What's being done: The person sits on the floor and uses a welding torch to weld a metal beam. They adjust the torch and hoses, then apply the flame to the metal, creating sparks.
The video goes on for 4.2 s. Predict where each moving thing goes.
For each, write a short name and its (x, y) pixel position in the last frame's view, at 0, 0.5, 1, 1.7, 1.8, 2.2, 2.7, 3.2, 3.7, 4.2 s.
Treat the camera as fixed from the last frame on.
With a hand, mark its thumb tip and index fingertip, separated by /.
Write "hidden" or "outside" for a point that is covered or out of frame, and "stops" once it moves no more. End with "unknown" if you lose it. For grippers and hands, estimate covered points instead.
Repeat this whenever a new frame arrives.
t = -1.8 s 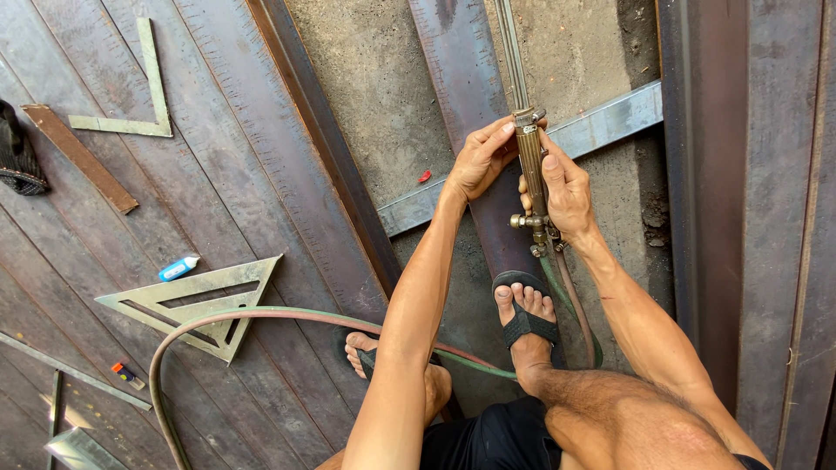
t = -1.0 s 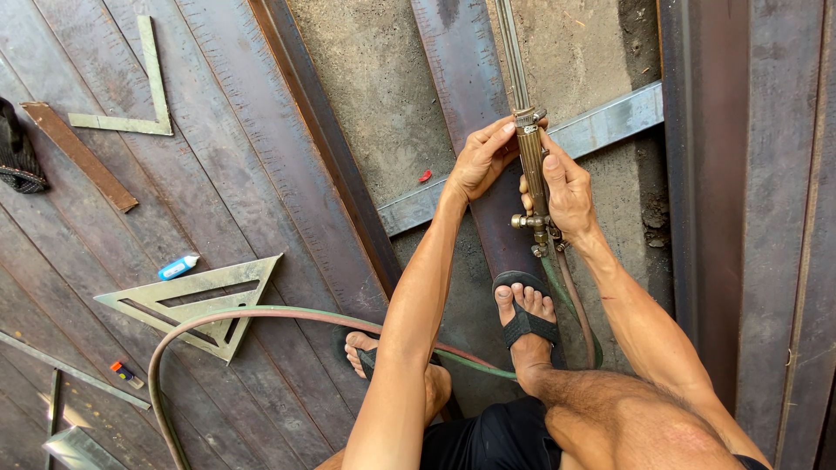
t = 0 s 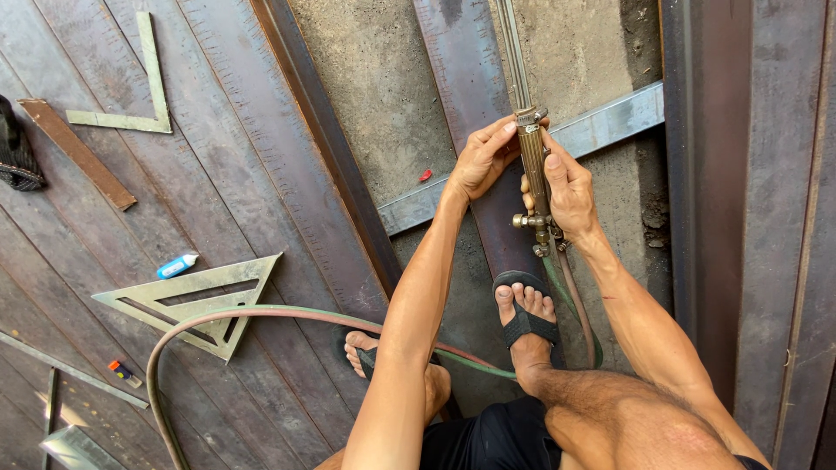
brass gas cutting torch: (529, 134) (529, 135) (529, 134) (529, 135) (529, 135) (529, 135) (529, 135) (542, 144) (525, 148) (559, 146)
left hand: (518, 121)/(529, 109) (517, 121)/(530, 108) (518, 121)/(529, 107) (517, 122)/(528, 108) (517, 122)/(528, 108) (517, 123)/(528, 109) (516, 123)/(528, 110) (514, 128)/(531, 117) (548, 155)/(533, 117) (530, 187)/(536, 182)
right hand: (552, 157)/(539, 130) (551, 156)/(539, 130) (552, 156)/(539, 130) (552, 156)/(539, 129) (552, 156)/(539, 129) (551, 157)/(538, 130) (553, 158)/(537, 131) (571, 178)/(543, 149) (549, 168)/(520, 152) (608, 174)/(545, 157)

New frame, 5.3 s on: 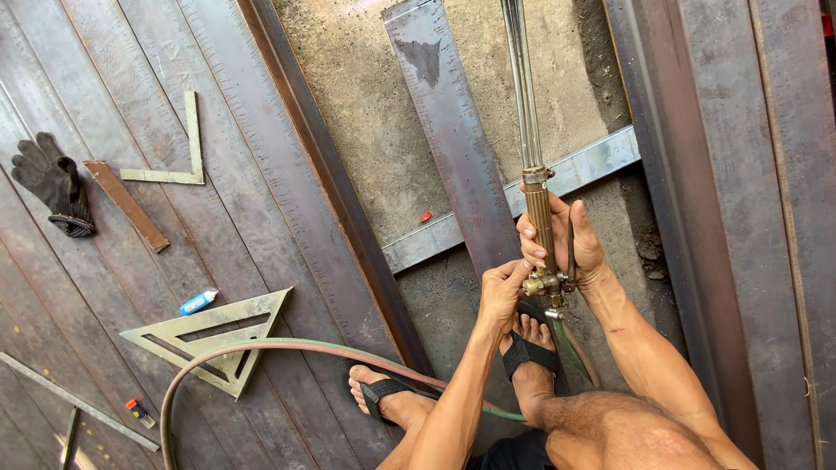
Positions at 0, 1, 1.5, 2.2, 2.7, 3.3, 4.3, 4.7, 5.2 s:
brass gas cutting torch: (534, 183) (532, 182) (532, 182) (535, 181) (535, 181) (534, 181) (489, 175) stops
left hand: (529, 259)/(536, 263) (527, 259)/(533, 263) (529, 259)/(533, 259) (530, 258)/(534, 257) (532, 259)/(534, 255) (527, 259)/(531, 250) (497, 133)/(508, 135) (484, 132)/(496, 150) (475, 149)/(495, 154)
right hand: (581, 203)/(518, 187) (575, 201)/(515, 186) (575, 201)/(514, 186) (576, 200)/(517, 185) (578, 199)/(518, 186) (577, 198)/(519, 185) (523, 198)/(494, 181) (504, 198)/(491, 175) (502, 198)/(495, 173)

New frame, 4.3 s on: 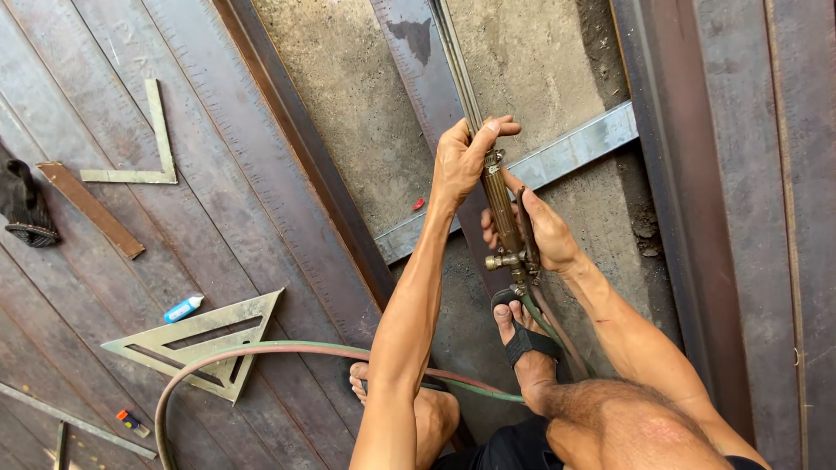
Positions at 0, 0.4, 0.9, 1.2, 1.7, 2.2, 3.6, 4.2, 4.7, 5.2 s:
left hand: (499, 122)/(510, 124) (484, 121)/(497, 139) (472, 138)/(494, 142) stops
right hand: (528, 190)/(495, 171) (508, 192)/(491, 165) (504, 191)/(495, 163) stops

